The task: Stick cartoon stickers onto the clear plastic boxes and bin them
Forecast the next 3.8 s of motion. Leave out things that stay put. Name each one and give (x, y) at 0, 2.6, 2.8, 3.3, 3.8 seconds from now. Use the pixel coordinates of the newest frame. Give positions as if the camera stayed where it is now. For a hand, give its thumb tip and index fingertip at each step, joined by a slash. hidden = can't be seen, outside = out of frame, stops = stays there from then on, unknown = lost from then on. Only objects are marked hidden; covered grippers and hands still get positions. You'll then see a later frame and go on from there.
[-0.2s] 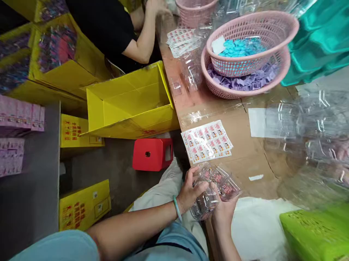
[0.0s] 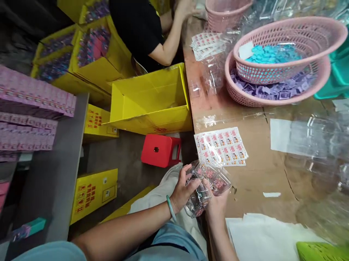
bunch of clear plastic boxes with stickers: (206, 186) (152, 125) (158, 127) (164, 126) (162, 118)
right hand: (206, 178)/(219, 173) (155, 125)/(155, 127) (162, 128)/(162, 130) (169, 131)/(169, 133) (163, 118)/(164, 120)

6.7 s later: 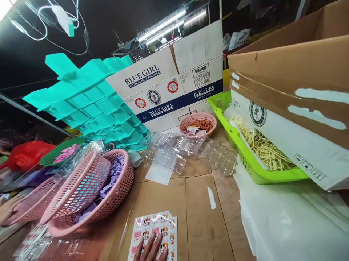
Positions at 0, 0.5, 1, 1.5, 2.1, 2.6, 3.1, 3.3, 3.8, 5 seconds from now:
cartoon sticker sheet: hidden (151, 260) (155, 260) outside outside outside outside outside outside outside
clear plastic box: hidden hidden hidden hidden hidden hidden (162, 189) (154, 202) stops
clear plastic box: hidden hidden hidden hidden hidden hidden (181, 180) (172, 193) stops

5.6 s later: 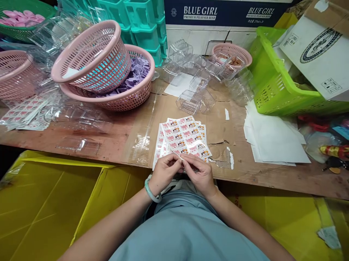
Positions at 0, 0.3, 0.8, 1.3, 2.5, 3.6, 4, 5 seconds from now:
cartoon sticker sheet: (186, 139) (187, 139) (187, 139) (188, 140) (182, 145) (186, 148) stops
cartoon cat sticker: hidden hidden hidden hidden (205, 154) (215, 128) (207, 118) hidden
left hand: (186, 160)/(184, 164) (184, 159)/(183, 163) (184, 160)/(183, 164) (184, 161)/(182, 166) (180, 171)/(175, 176) (183, 121)/(179, 115) (194, 109)/(183, 105) (178, 104)/(173, 100)
right hand: (185, 163)/(179, 157) (185, 164)/(179, 158) (185, 163)/(179, 160) (186, 167)/(179, 161) (216, 149)/(216, 150) (214, 124)/(212, 127) (212, 114)/(212, 112) (204, 94)/(218, 76)

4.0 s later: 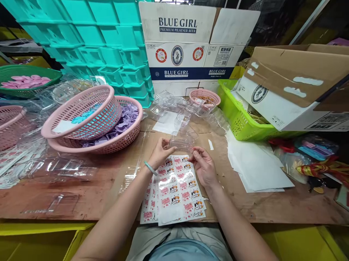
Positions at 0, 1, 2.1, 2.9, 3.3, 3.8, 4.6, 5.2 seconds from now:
clear plastic box: (179, 142) (169, 144) (178, 187) (176, 188) (176, 188) (178, 185) (176, 189) (127, 166)
clear plastic box: hidden (186, 127) (171, 138) stops
cartoon cat sticker: (191, 155) hidden (180, 187) (177, 188) (178, 187) (179, 184) (177, 190) (128, 166)
left hand: (179, 147)/(170, 143) (164, 146)/(160, 139) (170, 184)/(172, 173) (169, 184)/(172, 174) (171, 185)/(173, 174) (179, 190)/(174, 175) (170, 198)/(165, 180) (130, 174)/(117, 160)
right hand: (194, 153)/(195, 149) (186, 133)/(195, 119) (179, 186)/(181, 190) (176, 186)/(179, 193) (177, 185)/(178, 191) (181, 187)/(181, 184) (187, 187)/(186, 174) (168, 241)/(161, 209)

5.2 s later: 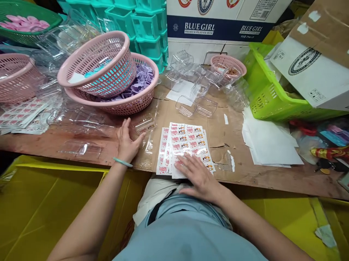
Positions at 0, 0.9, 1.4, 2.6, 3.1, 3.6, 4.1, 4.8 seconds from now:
clear plastic box: (185, 107) (185, 107) (185, 107) (185, 107) (185, 107) (185, 107) (187, 112) (191, 148)
cartoon cat sticker: hidden hidden hidden (205, 150) (198, 149) (216, 134) (216, 125) (196, 142)
left hand: (147, 134)/(134, 120) (180, 172)/(176, 165) (186, 167)/(185, 168) (175, 171)/(168, 179) (185, 153)/(187, 152) (194, 129)/(194, 125) (195, 106)/(189, 103) (183, 148)/(185, 140)
right hand: (181, 188)/(177, 165) (185, 173)/(180, 167) (185, 166)/(178, 161) (213, 144)/(209, 144) (189, 162)/(195, 144) (220, 131)/(218, 133) (219, 124)/(218, 126) (200, 140)/(200, 142)

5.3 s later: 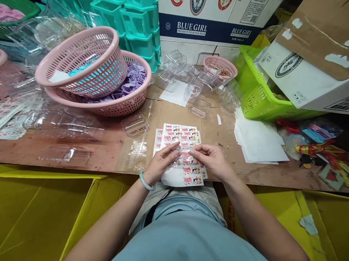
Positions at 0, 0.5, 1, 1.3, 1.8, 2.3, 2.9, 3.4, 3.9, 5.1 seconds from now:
clear plastic box: (184, 154) (185, 155) (185, 154) (183, 153) (185, 152) (145, 145) (127, 139) stops
cartoon cat sticker: (187, 155) (186, 155) (186, 154) (184, 153) (186, 153) (146, 145) (128, 141) stops
cartoon cat sticker: hidden hidden hidden hidden hidden hidden (171, 163) (175, 159) (195, 147) (225, 118)
left hand: (178, 152)/(179, 142) (178, 152)/(179, 142) (181, 153)/(181, 143) (185, 155)/(181, 145) (183, 158)/(179, 146) (144, 151)/(138, 140) (167, 173)/(169, 173) (178, 167)/(181, 166) (173, 172)/(171, 162) (198, 95)/(193, 100)
right hand: (189, 151)/(190, 155) (188, 150)/(189, 156) (188, 150)/(189, 155) (189, 151)/(188, 154) (189, 152)/(194, 143) (175, 135)/(171, 132) (181, 188)/(173, 175) (178, 165)/(174, 160) (202, 141)/(197, 142) (221, 124)/(223, 119)

